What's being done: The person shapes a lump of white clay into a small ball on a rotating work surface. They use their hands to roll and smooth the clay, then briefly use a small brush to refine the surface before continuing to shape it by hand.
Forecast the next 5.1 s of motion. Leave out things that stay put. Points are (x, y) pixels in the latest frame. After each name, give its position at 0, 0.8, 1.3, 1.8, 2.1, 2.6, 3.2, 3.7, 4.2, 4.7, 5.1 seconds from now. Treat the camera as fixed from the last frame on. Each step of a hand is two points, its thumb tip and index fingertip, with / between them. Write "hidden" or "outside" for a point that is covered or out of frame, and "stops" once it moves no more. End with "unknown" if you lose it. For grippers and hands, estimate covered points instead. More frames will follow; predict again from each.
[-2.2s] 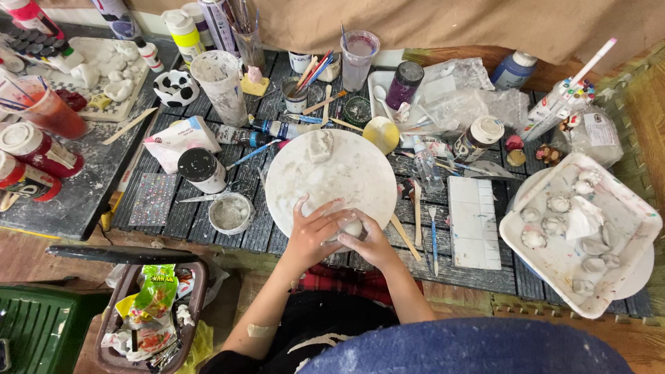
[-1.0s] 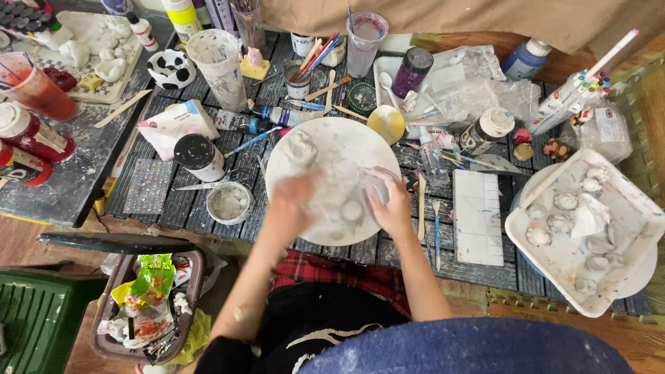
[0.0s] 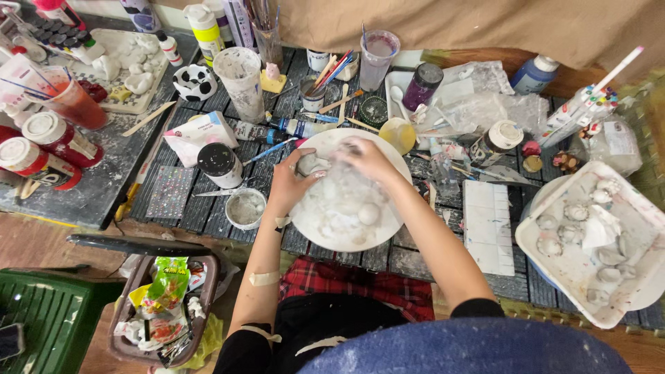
small flattened clay piece: hidden (399, 213) (404, 240) (411, 273) (400, 259) (392, 253) (371, 250) (373, 258) (377, 237) (383, 236) (383, 241)
rough clay lump: (311, 164) (333, 152) stops
left hand: (325, 175)/(314, 150) (271, 175)/(276, 160) (406, 230)/(416, 202) (405, 242)/(443, 215) (368, 231)/(417, 195) (351, 220)/(404, 203) (357, 239)/(380, 192) (352, 240)/(381, 200) (394, 243)/(390, 227) (385, 243)/(383, 228) (384, 245)/(383, 230)
right hand: (337, 152)/(338, 140) (408, 193)/(401, 179) (414, 250)/(432, 205) (431, 246)/(446, 219) (408, 273)/(428, 212) (377, 266)/(405, 211) (376, 290)/(392, 213) (380, 314)/(395, 232) (416, 220)/(412, 205) (386, 237)/(382, 224) (380, 242)/(381, 231)

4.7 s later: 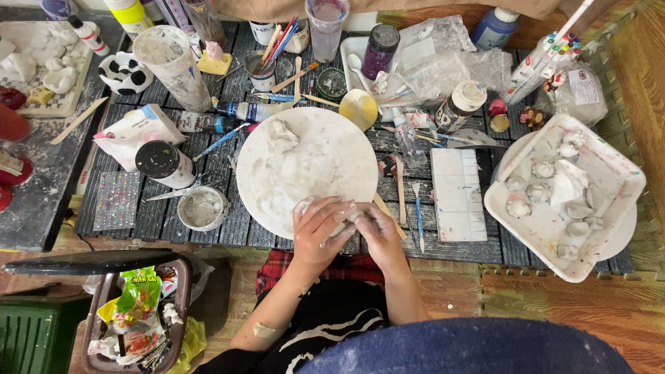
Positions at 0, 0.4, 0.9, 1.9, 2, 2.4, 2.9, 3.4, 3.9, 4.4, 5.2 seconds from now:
small flattened clay piece: (351, 218) (352, 223) (353, 225) (353, 209) (351, 210) (355, 215) (353, 216) (353, 222) (345, 225) (337, 222) (328, 236)
left hand: (354, 226)/(348, 211) (352, 228)/(348, 214) (354, 239)/(352, 213) (339, 227)/(334, 193) (343, 228)/(340, 200) (347, 228)/(346, 207) (343, 228)/(344, 210) (347, 235)/(345, 216) (335, 228)/(333, 216) (327, 224)/(326, 214) (324, 243)/(321, 234)
right hand: (356, 218)/(351, 205) (351, 224)/(351, 211) (357, 219)/(351, 214) (354, 221)/(358, 199) (354, 223)/(358, 200) (353, 224)/(358, 205) (352, 223)/(359, 206) (357, 219)/(359, 218) (352, 226)/(348, 220) (340, 226)/(339, 223) (336, 246)/(334, 235)

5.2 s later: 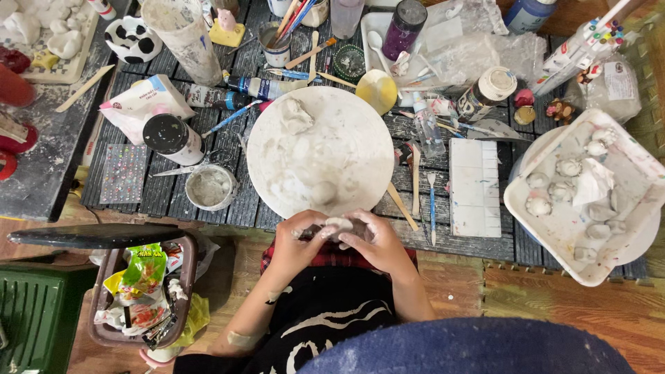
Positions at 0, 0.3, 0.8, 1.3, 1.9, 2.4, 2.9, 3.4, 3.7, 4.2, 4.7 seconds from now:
small flattened clay piece: (338, 223) (339, 225) (335, 218) (334, 218) (334, 224) (326, 191) stops
left hand: (333, 230)/(330, 222) (334, 230)/(332, 226) (331, 225)/(325, 219) (332, 229)/(329, 211) (332, 232)/(328, 217) (318, 194)/(315, 193) (321, 195)/(313, 189) (323, 200)/(317, 184) (322, 203)/(317, 179) (324, 210)/(318, 182) (332, 213)/(320, 181)
right hand: (345, 234)/(343, 222) (345, 228)/(341, 219) (341, 224)/(341, 211) (339, 230)/(339, 215) (337, 230)/(337, 213) (338, 191)/(340, 179) (336, 188)/(336, 178) (335, 188)/(333, 182) (334, 188)/(333, 181) (330, 202)/(334, 184) (343, 208)/(342, 181)

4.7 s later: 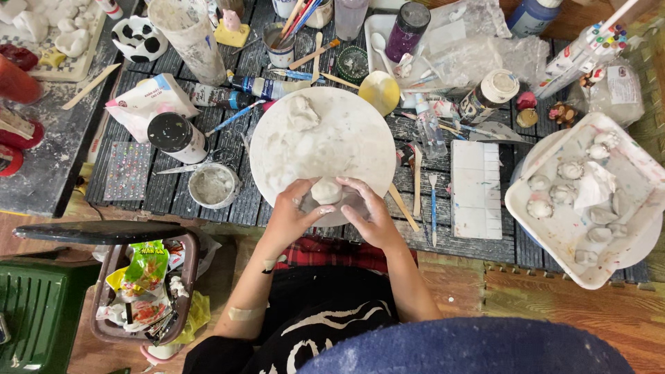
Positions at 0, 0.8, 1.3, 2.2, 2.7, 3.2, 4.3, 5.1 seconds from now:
smooth clay ball: (326, 195) (330, 210) (327, 198) (335, 216) stops
small flattened clay piece: (326, 189) (338, 192) (372, 177) stops
blue sculpting tool with white tips: (433, 209) (433, 209) (442, 200) (393, 241) (382, 234) (377, 238) (376, 240) (366, 191)
left hand: (332, 211)/(321, 179) (345, 223)/(332, 199) (334, 204)/(333, 185) (353, 223)/(346, 205) (351, 222)/(345, 205) (352, 222)/(344, 204) (353, 225)/(344, 207) (353, 229)/(345, 208)
right hand: (344, 206)/(343, 180) (347, 180)/(340, 180) (438, 200)/(446, 192) (367, 224)/(368, 219) (359, 227)/(361, 225) (353, 229)/(356, 227) (353, 231)/(355, 231) (351, 204)/(348, 211)

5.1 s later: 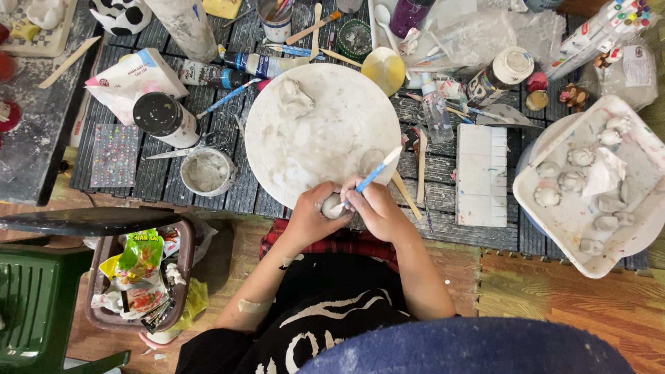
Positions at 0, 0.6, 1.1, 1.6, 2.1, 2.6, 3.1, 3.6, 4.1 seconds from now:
smooth clay ball: (332, 206) (330, 205) (326, 201) (324, 199) (322, 198) (316, 169) (316, 169) (310, 158) (311, 148)
small flattened clay piece: (372, 161) (372, 161) (372, 161) (372, 161) (373, 165) (364, 139) stops
blue sculpting tool with white tips: (368, 180) (390, 177) (411, 164) (332, 154) stops
thin blue paintbrush: hidden hidden hidden hidden hidden hidden outside outside (355, 102)
left hand: (352, 216)/(344, 195) (349, 215)/(341, 196) (349, 214)/(341, 195) (345, 211)/(339, 192) (344, 209)/(338, 191) (340, 174)/(331, 161) (338, 166)/(325, 155) (332, 155)/(320, 144) (329, 152)/(319, 137)
right hand: (351, 192)/(348, 199) (365, 187)/(359, 194) (380, 157)/(377, 153) (360, 168)/(370, 140) (363, 174)/(374, 147) (346, 95)/(346, 74) outside outside (380, 63)/(379, 64)

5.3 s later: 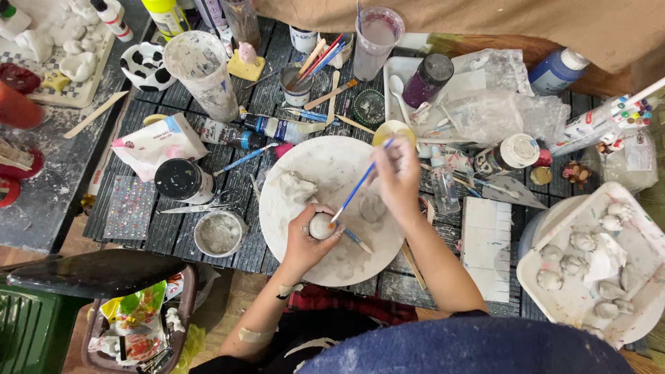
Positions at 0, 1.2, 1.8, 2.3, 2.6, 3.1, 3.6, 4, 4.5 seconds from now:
smooth clay ball: (322, 225) (322, 232) (327, 233) (327, 237) (326, 233) (353, 259) (352, 265) (344, 266) (350, 269)
small flattened clay piece: (372, 208) (372, 215) (332, 228) (328, 227) (326, 223) (354, 248) (355, 253) stops
thin blue paintbrush: (361, 182) (389, 59) (389, 59) (389, 59) (389, 59) (389, 59) hidden hidden hidden
left hand: (343, 229)/(333, 215) (342, 235)/(332, 220) (344, 242)/(338, 215) (341, 251)/(340, 216) (329, 233)/(338, 216) (361, 280)/(364, 248) (366, 296)/(361, 244) (362, 282)/(344, 246) (348, 281)/(345, 236)
right hand: (383, 147)/(388, 146) (366, 220)/(375, 200) (326, 247)/(336, 238) (338, 241)/(346, 218) (338, 239)/(352, 206) (361, 254)/(357, 233) (371, 260)/(353, 245) (360, 281)/(363, 249) (352, 273)/(369, 253)

